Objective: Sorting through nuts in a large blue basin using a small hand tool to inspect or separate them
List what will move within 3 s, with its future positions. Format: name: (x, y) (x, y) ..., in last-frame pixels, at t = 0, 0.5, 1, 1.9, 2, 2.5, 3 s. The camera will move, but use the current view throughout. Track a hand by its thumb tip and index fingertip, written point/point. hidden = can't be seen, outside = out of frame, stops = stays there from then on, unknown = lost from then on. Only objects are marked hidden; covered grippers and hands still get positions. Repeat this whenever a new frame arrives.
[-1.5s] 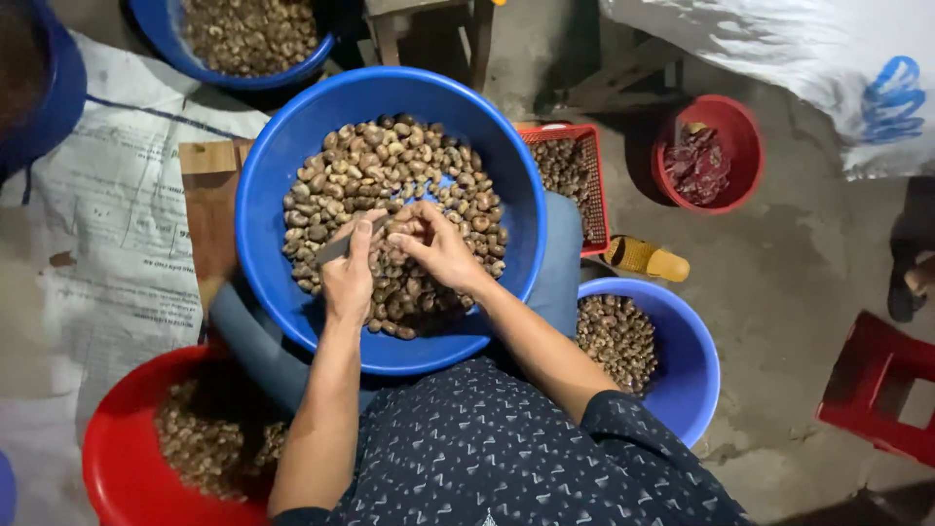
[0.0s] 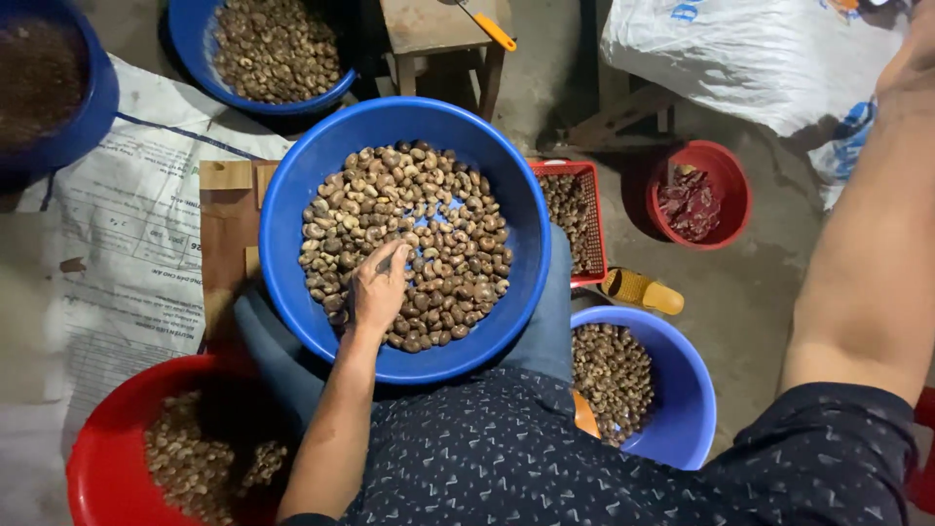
small metal knife: (383, 266) (385, 265) (388, 264) (353, 255) (352, 257) (373, 259) (367, 257)
left hand: (405, 246)/(407, 244) (406, 246)/(407, 244) (406, 250)/(408, 245) (369, 234)/(362, 223) (368, 234)/(364, 223) (394, 234)/(396, 226) (389, 242)/(399, 231)

